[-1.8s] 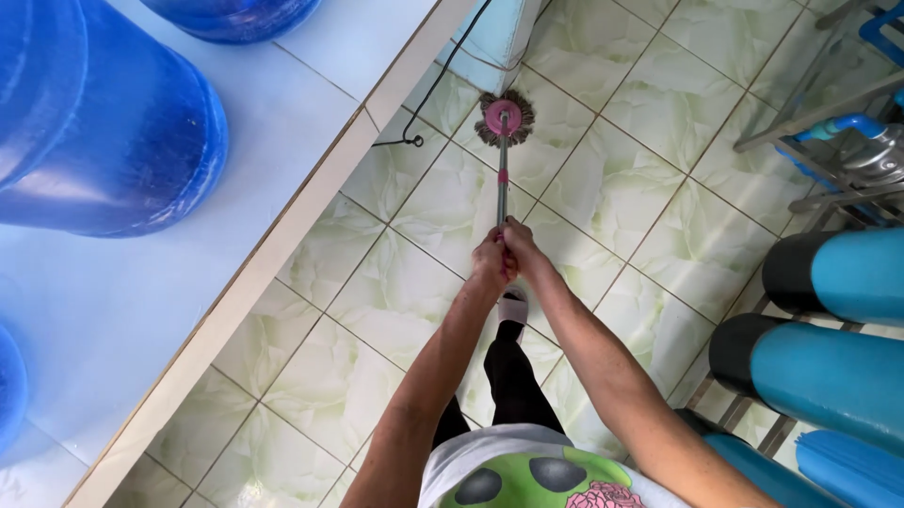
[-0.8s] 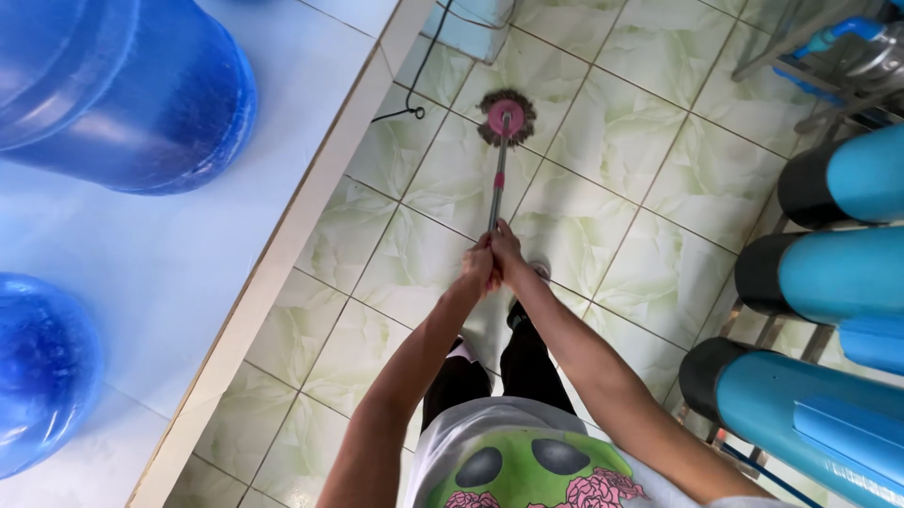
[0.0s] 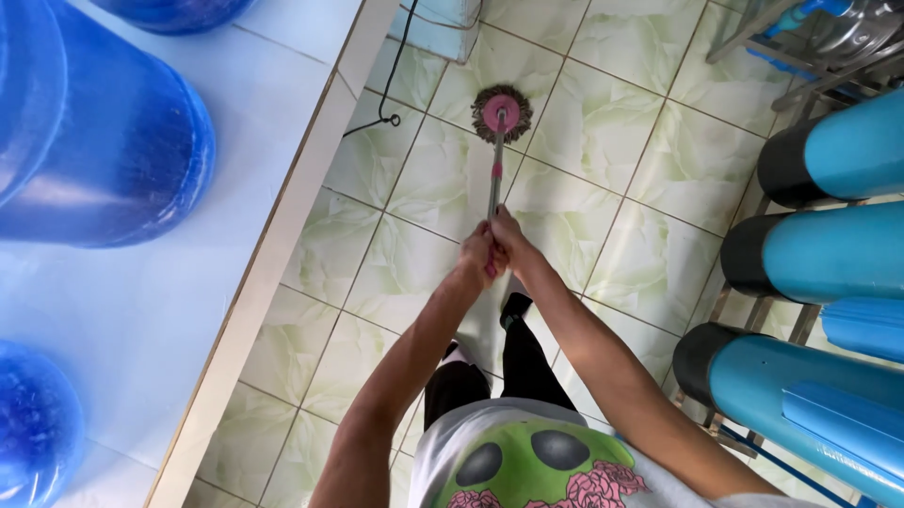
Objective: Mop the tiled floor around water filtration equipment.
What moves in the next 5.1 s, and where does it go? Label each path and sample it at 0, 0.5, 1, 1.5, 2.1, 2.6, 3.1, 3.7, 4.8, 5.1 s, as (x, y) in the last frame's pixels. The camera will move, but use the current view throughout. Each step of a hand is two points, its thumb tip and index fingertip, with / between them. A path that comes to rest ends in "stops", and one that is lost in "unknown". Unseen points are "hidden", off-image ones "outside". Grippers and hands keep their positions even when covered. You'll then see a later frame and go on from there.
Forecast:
pink spin mop with metal handle: (497, 167) (504, 146) (514, 110) (509, 57) (523, 81) (524, 188) (519, 115) (512, 46) (556, 186) (565, 125)
left hand: (487, 233)/(492, 218) (509, 204)/(514, 192) (516, 171)/(525, 176) (511, 135)/(514, 131) (532, 174)/(545, 143) (554, 242)/(553, 230) (546, 189)/(546, 174) (523, 131)/(530, 113) (565, 260)/(570, 243) (568, 213)/(577, 197)
right hand: (493, 214)/(492, 220) (505, 190)/(505, 197) (526, 168)/(520, 165) (521, 123)/(523, 118) (536, 166)/(536, 150) (550, 251)/(557, 243) (544, 177)/(531, 171) (517, 107)/(509, 108) (578, 257)/(566, 256) (579, 208)/(568, 204)

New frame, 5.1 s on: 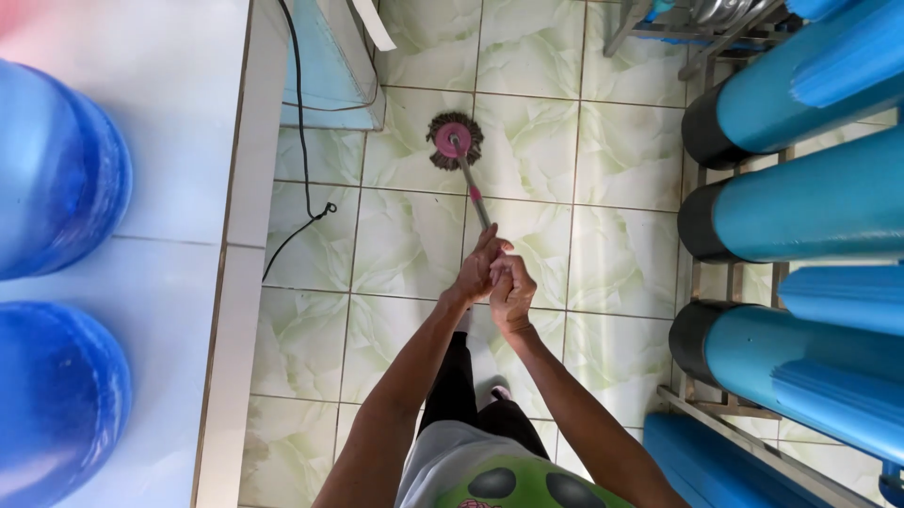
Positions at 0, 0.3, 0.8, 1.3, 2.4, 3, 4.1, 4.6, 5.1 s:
pink spin mop with metal handle: (472, 188) (468, 122) (441, 88) (427, 162) (444, 235) (461, 227) (510, 263) (409, 206) (418, 229)
left hand: (507, 263)/(510, 245) (507, 201)/(507, 184) (468, 164)/(468, 146) (471, 235)/(469, 219) (507, 296)/(501, 268) (538, 272)/(524, 252) (567, 264)/(580, 269) (454, 223)/(447, 222) (465, 266)/(444, 259)
right hand: (508, 267)/(496, 267) (519, 190)/(513, 183) (458, 149)/(466, 138) (463, 233)/(467, 220) (501, 306)/(499, 298) (535, 286)/(531, 269) (613, 311)/(598, 293) (468, 255)/(460, 235) (480, 308)/(480, 274)

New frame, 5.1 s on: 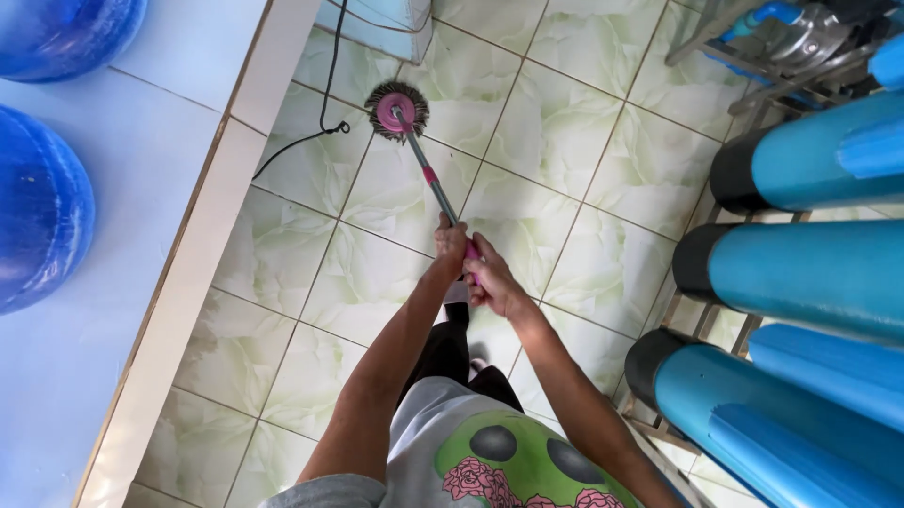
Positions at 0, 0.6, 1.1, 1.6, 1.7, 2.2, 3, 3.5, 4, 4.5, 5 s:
pink spin mop with metal handle: (428, 171) (466, 298) (462, 231) (417, 300) (400, 317) (395, 261) (377, 297) (392, 303) (352, 275) (342, 295) (310, 278)
left hand: (462, 224)/(444, 211) (480, 353)/(466, 330) (473, 269)/(467, 265) (428, 349)/(423, 332) (417, 369)/(411, 352) (427, 305)/(424, 298) (421, 346)/(410, 331) (448, 334)/(432, 324) (411, 313)/(393, 305) (403, 348)/(406, 342) (372, 314)/(355, 308)
right hand: (466, 266)/(475, 234) (472, 399)/(476, 373) (453, 303)/(457, 286) (410, 396)/(412, 378) (403, 426)/(410, 398) (421, 346)/(417, 337) (418, 392)/(415, 363) (461, 376)/(449, 355) (422, 345)/(416, 324) (403, 376)/(397, 359) (376, 326)/(387, 348)

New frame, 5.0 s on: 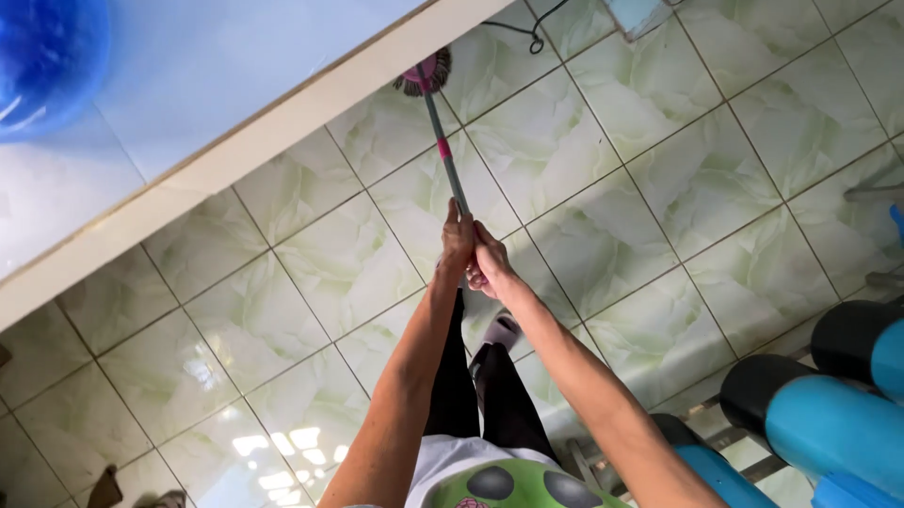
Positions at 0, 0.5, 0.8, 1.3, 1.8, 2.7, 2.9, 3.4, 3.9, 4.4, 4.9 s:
pink spin mop with metal handle: (444, 147) (433, 175) (425, 164) (402, 164) (387, 201) (350, 198) (342, 242) (347, 212) (432, 239) (422, 202) (278, 302)
left hand: (468, 220)/(452, 205) (466, 245)/(447, 228) (458, 228)/(442, 211) (437, 223)/(427, 210) (430, 256)/(420, 244) (400, 248)/(407, 258) (380, 310)/(384, 312) (383, 284)/(377, 286) (426, 312)/(419, 310) (394, 277)/(400, 280) (193, 374)/(208, 362)
right hand: (474, 229)/(469, 256) (470, 266)/(463, 255) (465, 241)/(452, 263) (443, 232)/(433, 258) (439, 274)/(433, 281) (394, 265)/(398, 294) (366, 332)/(356, 367) (341, 312)/(340, 305) (395, 344)/(388, 347) (420, 284)/(423, 272) (222, 346)/(248, 337)

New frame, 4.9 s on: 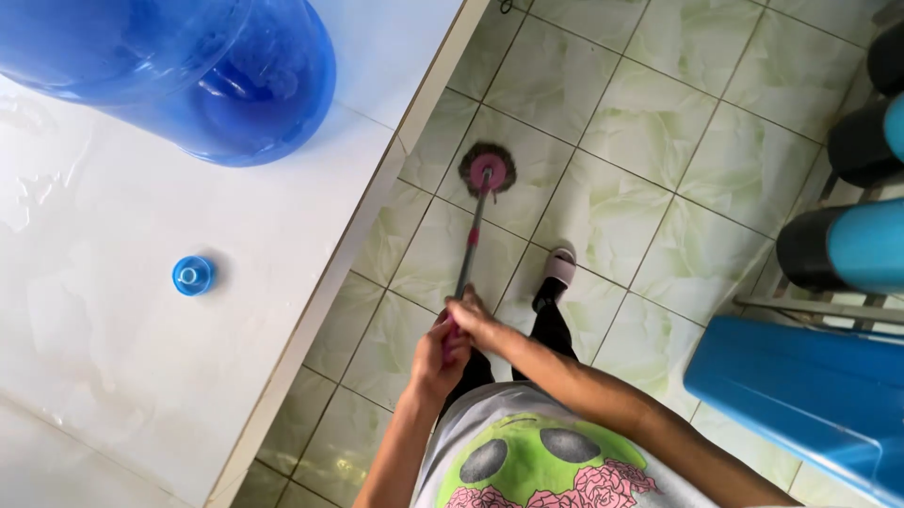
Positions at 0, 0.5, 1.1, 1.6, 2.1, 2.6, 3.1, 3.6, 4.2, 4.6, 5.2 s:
pink spin mop with metal handle: (475, 233) (480, 187) (538, 54) (555, 8) outside (599, 114) (640, 220) (688, 163) (721, 124) (739, 109) (749, 122)
left hand: (448, 322)/(452, 307) (451, 255)/(454, 259) (517, 128)/(517, 122) (538, 92)/(537, 93) (572, 63)/(571, 71) (580, 195)/(577, 203) (605, 280)/(591, 286) (651, 213)/(643, 220) (684, 187)/(669, 183) (702, 159)/(691, 158) (708, 176)/(683, 180)
right hand: (448, 298)/(457, 290) (451, 243)/(459, 245) (534, 123)/(530, 127) (547, 77)/(543, 85) (578, 56)/(578, 58) (582, 197)/(587, 192) (605, 277)/(610, 280) (650, 210)/(657, 207) (677, 185)/(682, 182) (679, 160)/(688, 151) (704, 175)/(710, 167)

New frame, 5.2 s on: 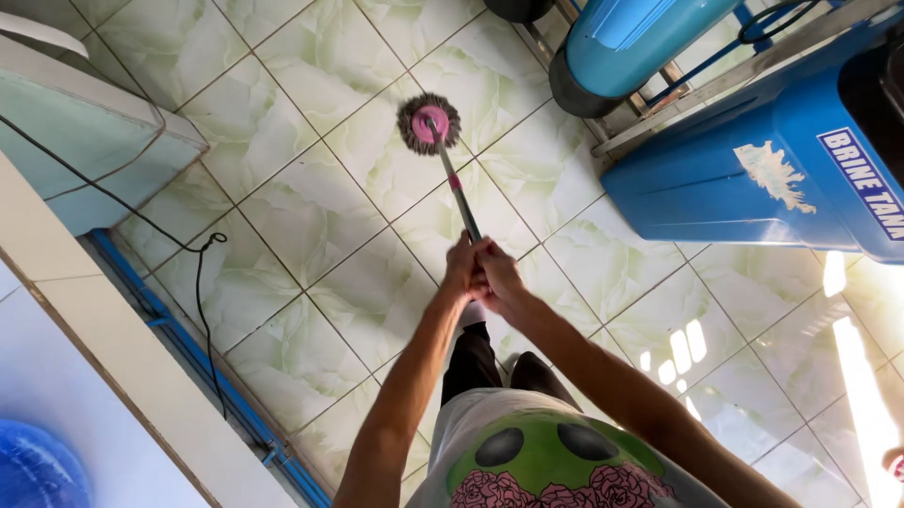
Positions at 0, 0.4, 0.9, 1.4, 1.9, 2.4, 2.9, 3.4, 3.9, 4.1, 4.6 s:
pink spin mop with metal handle: (453, 179) (448, 153) (511, 218) (573, 259) (518, 179) (447, 73) (499, 121) (637, 224) (610, 170) (631, 219) (597, 176)
left hand: (483, 234)/(476, 250) (479, 212)/(470, 211) (552, 276)/(537, 269) (624, 300)/(618, 306) (565, 220)/(563, 231) (491, 113)/(485, 123) (556, 179)/(530, 175) (697, 293)/(662, 276) (643, 229)/(631, 230) (679, 286)/(674, 289) (637, 231)/(612, 217)
right hand: (482, 250)/(478, 246) (478, 226)/(472, 213) (552, 293)/(544, 275) (635, 323)/(624, 310) (567, 239)/(559, 228) (489, 123)/(487, 122) (555, 198)/(549, 178) (694, 309)/(686, 292) (644, 252)/(643, 240) (695, 303)/(682, 292) (636, 246)/(639, 250)

